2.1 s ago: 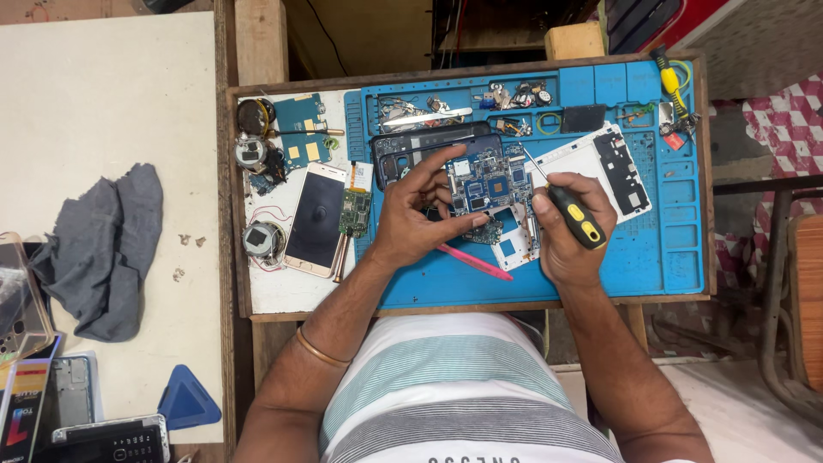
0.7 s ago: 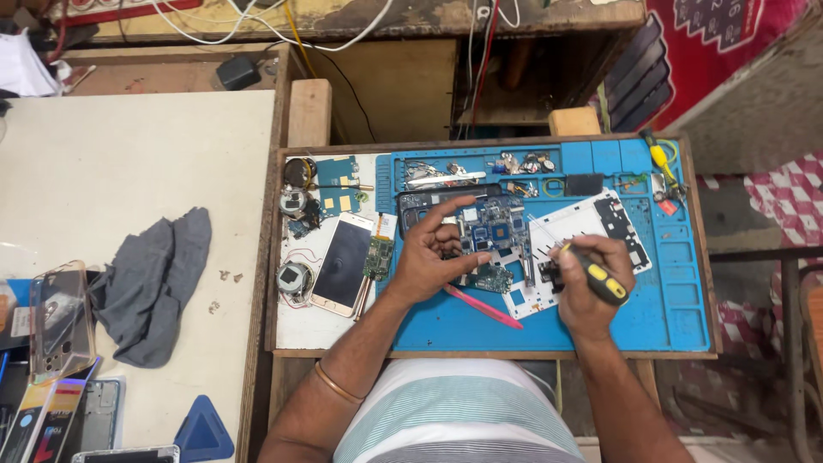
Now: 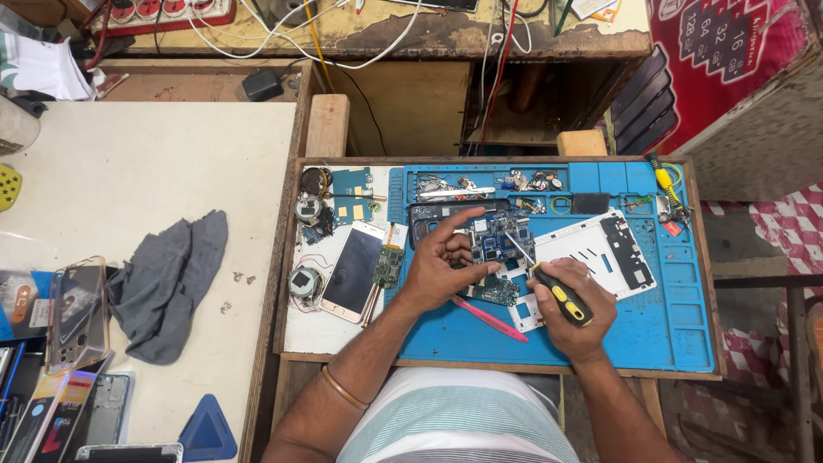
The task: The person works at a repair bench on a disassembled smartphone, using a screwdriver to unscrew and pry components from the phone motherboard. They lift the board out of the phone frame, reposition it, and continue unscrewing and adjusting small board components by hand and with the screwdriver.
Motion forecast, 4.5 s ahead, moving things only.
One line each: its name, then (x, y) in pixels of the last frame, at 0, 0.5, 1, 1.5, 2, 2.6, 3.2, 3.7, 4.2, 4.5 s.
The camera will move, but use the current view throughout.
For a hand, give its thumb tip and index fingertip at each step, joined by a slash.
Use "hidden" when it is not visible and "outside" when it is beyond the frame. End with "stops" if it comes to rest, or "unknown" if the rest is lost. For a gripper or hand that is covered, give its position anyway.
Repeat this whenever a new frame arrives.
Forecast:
blue phone motherboard: (502, 240) (498, 240) (504, 249) (504, 249) (506, 253) (498, 245) (491, 243) (479, 227) (467, 217) (485, 229)
black and yellow screwdriver: (548, 282) (552, 288) (547, 290) (537, 296) (532, 297) (544, 295) (583, 269) (574, 285) (576, 299) (585, 271)
left hand: (494, 272)/(483, 210) (492, 271)/(479, 210) (496, 284)/(488, 220) (495, 284)/(485, 221) (499, 286)/(491, 223) (485, 276)/(474, 215) (484, 272)/(468, 217) (475, 259)/(449, 207) (465, 247)/(435, 197) (473, 260)/(460, 203)
right hand: (539, 286)/(544, 265) (543, 289)/(547, 269) (535, 294)/(544, 271) (525, 302)/(532, 276) (519, 307)/(526, 279) (535, 297)/(539, 277) (574, 271)/(581, 254) (565, 287)/(572, 267) (571, 294)/(571, 283) (571, 274)/(582, 255)

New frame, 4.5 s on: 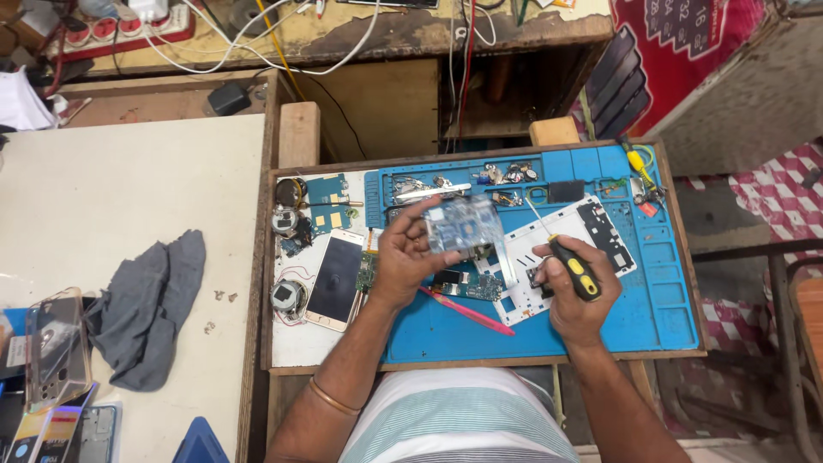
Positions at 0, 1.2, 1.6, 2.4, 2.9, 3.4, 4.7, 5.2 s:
blue phone motherboard: (464, 225) (492, 242) stops
black and yellow screwdriver: (566, 258) (548, 257) stops
left hand: (456, 257)/(438, 201) (482, 276)/(461, 219) (482, 279)/(461, 220) (485, 287)/(469, 226) (485, 283)/(470, 221) (484, 284)/(463, 226) (486, 284)/(471, 226) (484, 281)/(464, 220)
right hand: (553, 262)/(562, 243) (533, 261)/(544, 241) (531, 262)/(544, 241) (529, 263)/(536, 240) stops

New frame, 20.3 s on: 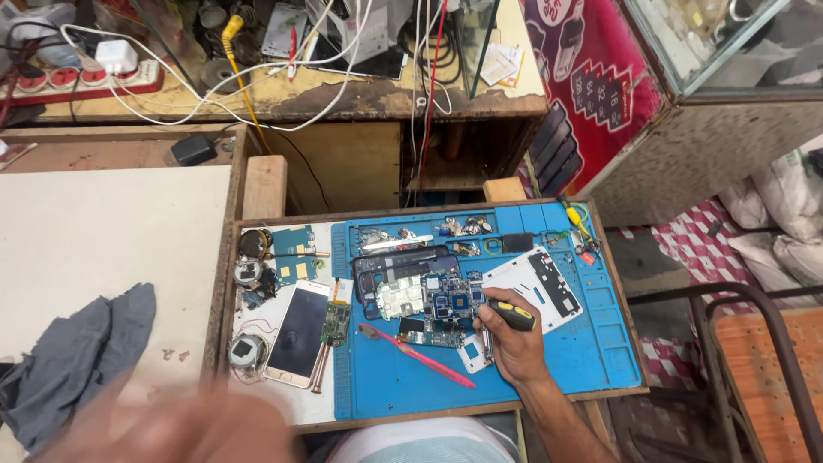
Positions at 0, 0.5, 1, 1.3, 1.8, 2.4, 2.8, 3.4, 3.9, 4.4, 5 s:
left hand: outside (447, 312)/(422, 257) (452, 327)/(429, 263) (450, 331)/(426, 274) (450, 336)/(430, 275) (450, 344)/(428, 277) (451, 339)/(431, 277) stops

